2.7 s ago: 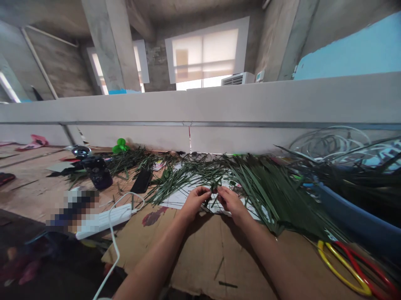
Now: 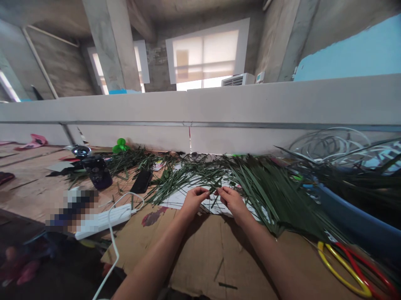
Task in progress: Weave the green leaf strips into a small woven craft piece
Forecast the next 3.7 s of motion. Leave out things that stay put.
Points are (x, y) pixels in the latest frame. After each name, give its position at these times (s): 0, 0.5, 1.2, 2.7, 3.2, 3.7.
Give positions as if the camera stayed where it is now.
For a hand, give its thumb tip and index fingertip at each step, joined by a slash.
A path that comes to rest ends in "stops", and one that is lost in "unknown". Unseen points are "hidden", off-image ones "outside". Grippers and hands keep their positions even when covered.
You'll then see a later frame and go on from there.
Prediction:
small woven green leaf piece: (211, 193) (213, 195) (205, 194) (162, 170) hidden hidden
small pink thread snips: hidden (223, 190) (230, 188) (234, 187) (243, 185) (244, 184)
left hand: (214, 192)/(210, 194) (215, 193)/(214, 198) (206, 186)/(207, 196) (161, 173)/(162, 176) (196, 185)/(198, 182) (210, 188)/(212, 189)
right hand: (217, 187)/(216, 195) (216, 190)/(217, 191) (223, 186)/(225, 189) (229, 187)/(228, 186) (240, 184)/(244, 181) (237, 183)/(238, 182)

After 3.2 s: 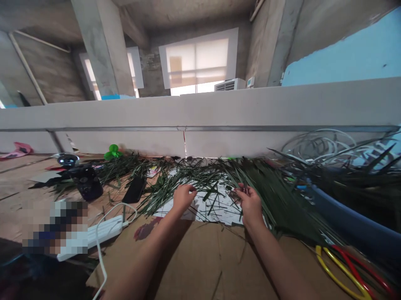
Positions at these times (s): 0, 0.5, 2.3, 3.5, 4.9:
small woven green leaf piece: (211, 191) (211, 188) (223, 203) (217, 202) (213, 197)
small pink thread snips: (240, 190) (241, 189) (233, 191) (229, 192) hidden
left hand: (192, 191)/(194, 188) (207, 193)/(208, 195) (222, 200)/(221, 206) (216, 194)/(218, 202) (214, 194)/(211, 198)
right hand: (237, 189)/(240, 185) (234, 188)/(235, 187) (225, 190)/(227, 193) (221, 193)/(222, 194) (217, 193)/(217, 198)

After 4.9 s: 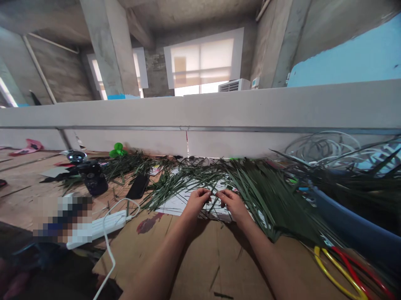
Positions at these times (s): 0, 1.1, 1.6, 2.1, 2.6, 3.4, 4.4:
small woven green leaf piece: (212, 194) (213, 202) (213, 201) (214, 200) (215, 203) (214, 198) (215, 199)
left hand: (214, 193)/(211, 196) (220, 199)/(216, 199) (217, 196)/(215, 199) (218, 197)/(217, 204) (220, 199)/(218, 202) (217, 195)/(215, 197) (219, 196)/(217, 197)

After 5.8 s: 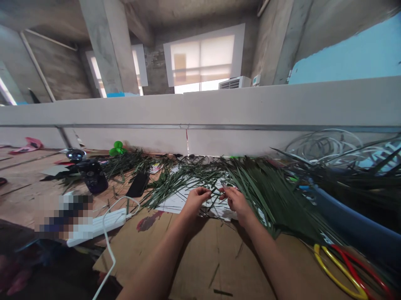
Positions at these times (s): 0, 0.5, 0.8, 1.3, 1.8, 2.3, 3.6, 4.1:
small woven green leaf piece: (212, 194) (213, 193) (213, 194) (213, 194) (215, 196) (209, 199) (161, 172) hidden
small pink thread snips: (224, 191) (224, 191) (224, 191) (224, 191) (226, 191) stops
left hand: (213, 193)/(211, 194) (213, 192)/(211, 193) (215, 193)/(212, 194) (216, 193)/(214, 196) (218, 192)/(213, 199) (211, 189)/(213, 200) (167, 172)/(165, 173) (171, 176)/(171, 173)
right hand: (222, 186)/(219, 192) (218, 188)/(215, 195) (218, 188)/(216, 195) (215, 191)/(218, 190) (219, 190)/(221, 193) (223, 192)/(224, 189) (226, 191)/(228, 194) (223, 192)/(224, 194)

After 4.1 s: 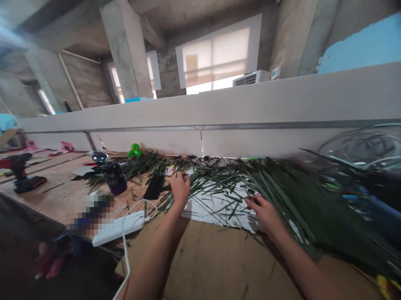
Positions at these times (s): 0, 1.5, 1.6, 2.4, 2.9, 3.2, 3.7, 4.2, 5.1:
small pink thread snips: (254, 198) (226, 216) (226, 206) (236, 191) (248, 186) (247, 202) (242, 205) (245, 209) (251, 216)
left hand: (188, 178)/(188, 175) (282, 285)/(271, 273) (284, 287)/(273, 277) (287, 287)/(264, 269) (282, 280)/(262, 268) (268, 258)/(262, 257) (252, 242)/(259, 238) (256, 205)/(259, 205) (228, 173)/(228, 178)
right hand: (246, 199)/(247, 200) (228, 221)/(217, 221) (227, 212)/(219, 212) (235, 197)/(228, 193) (245, 191)/(241, 188) (248, 207)/(242, 207) (242, 206)/(235, 200) (273, 203)/(272, 201) (259, 200)/(268, 214)

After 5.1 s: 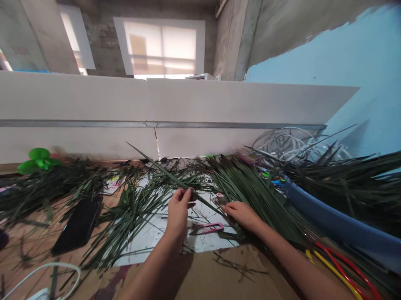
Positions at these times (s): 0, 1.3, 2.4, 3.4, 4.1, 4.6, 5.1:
long green palm leaf: (191, 193) (195, 210) (223, 207) (224, 219) (214, 220) (215, 220) (218, 219)
left hand: (192, 187)/(191, 191) (200, 204)/(200, 208) (221, 217)/(215, 228) (224, 231)/(218, 240) (213, 224)/(212, 232) (215, 224)/(213, 231) (221, 230)/(217, 233)
right hand: (221, 206)/(231, 218) (200, 234)/(205, 238) (220, 200)/(218, 208) (231, 191)/(228, 198) (215, 222)/(216, 223) (215, 219)/(217, 223) (220, 210)/(225, 215)

